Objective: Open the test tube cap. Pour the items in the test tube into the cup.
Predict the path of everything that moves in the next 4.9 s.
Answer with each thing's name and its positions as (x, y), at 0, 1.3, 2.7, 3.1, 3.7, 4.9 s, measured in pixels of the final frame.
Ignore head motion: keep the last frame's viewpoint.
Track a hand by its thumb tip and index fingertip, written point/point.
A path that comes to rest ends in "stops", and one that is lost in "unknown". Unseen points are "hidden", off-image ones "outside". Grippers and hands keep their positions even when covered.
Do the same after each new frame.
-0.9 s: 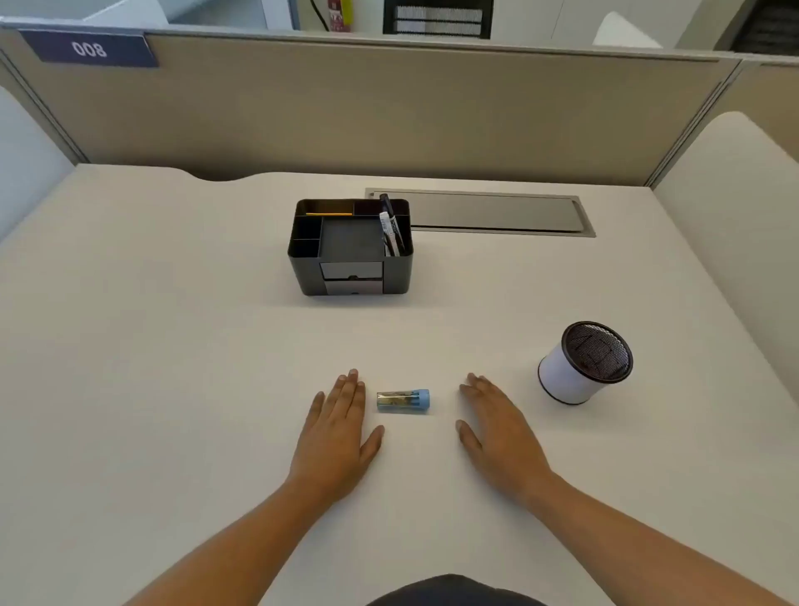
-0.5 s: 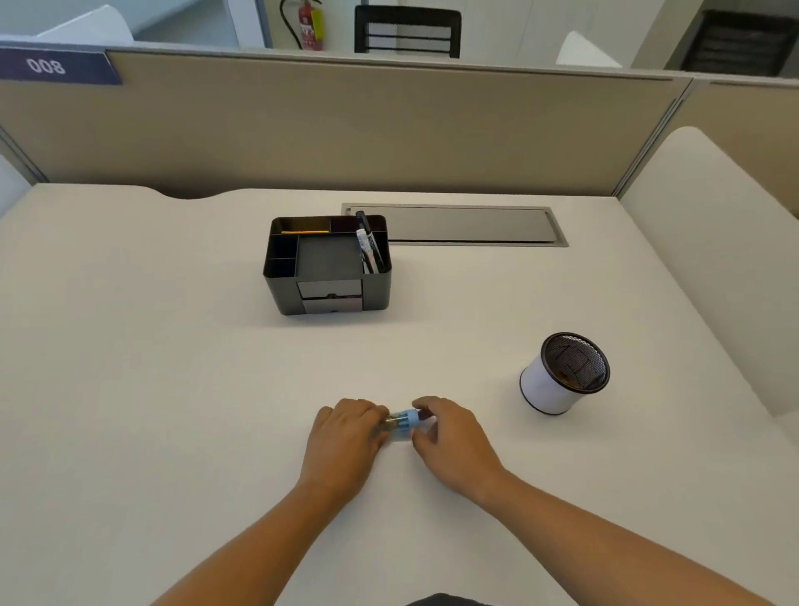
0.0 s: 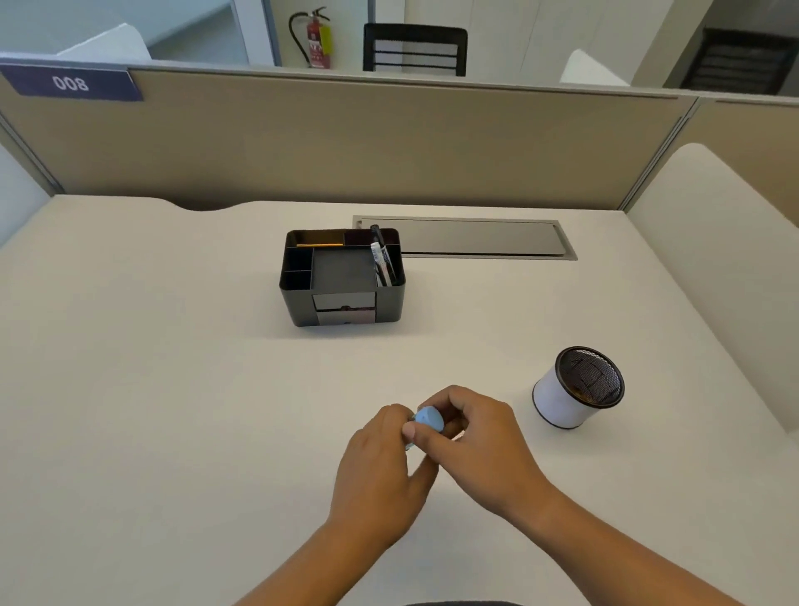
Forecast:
clear test tube: hidden (431, 439) (568, 360) (579, 363) (581, 362) (573, 359)
blue test tube cap: (428, 419) (451, 433) (512, 456) (511, 457) (512, 457) (513, 445)
left hand: (436, 452)/(421, 441) (457, 445)/(471, 436) (572, 369)/(569, 347) (586, 372)/(585, 352) (591, 369)/(592, 355) (582, 371)/(580, 348)
right hand: (406, 426)/(417, 420) (429, 450)/(430, 415) (505, 458)/(506, 448) (506, 456)/(503, 446) (504, 454)/(503, 445) (506, 448)/(507, 432)

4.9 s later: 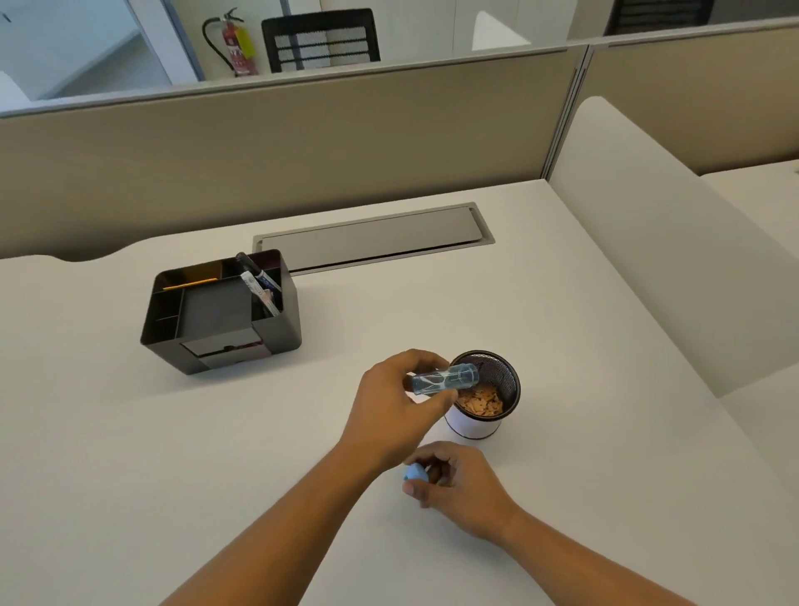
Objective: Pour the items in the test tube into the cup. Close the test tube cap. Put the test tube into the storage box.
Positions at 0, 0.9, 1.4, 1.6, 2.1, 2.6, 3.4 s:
clear test tube: (442, 380) (245, 504) (244, 519) (237, 515) (225, 501) (199, 366) (222, 317)
blue test tube cap: (416, 474) (304, 480) (283, 500) (269, 502) (265, 482) (226, 354) (247, 310)
left hand: (455, 392)/(450, 365) (254, 517)/(246, 489) (249, 530)/(252, 490) (243, 527)/(245, 482) (233, 510)/(233, 472) (185, 375)/(194, 342) (216, 323)/(219, 300)
right hand: (401, 483)/(402, 463) (306, 501)/(290, 465) (288, 518)/(263, 488) (267, 522)/(255, 481) (267, 501)/(245, 467) (334, 500)/(326, 496) (354, 512)/(348, 504)

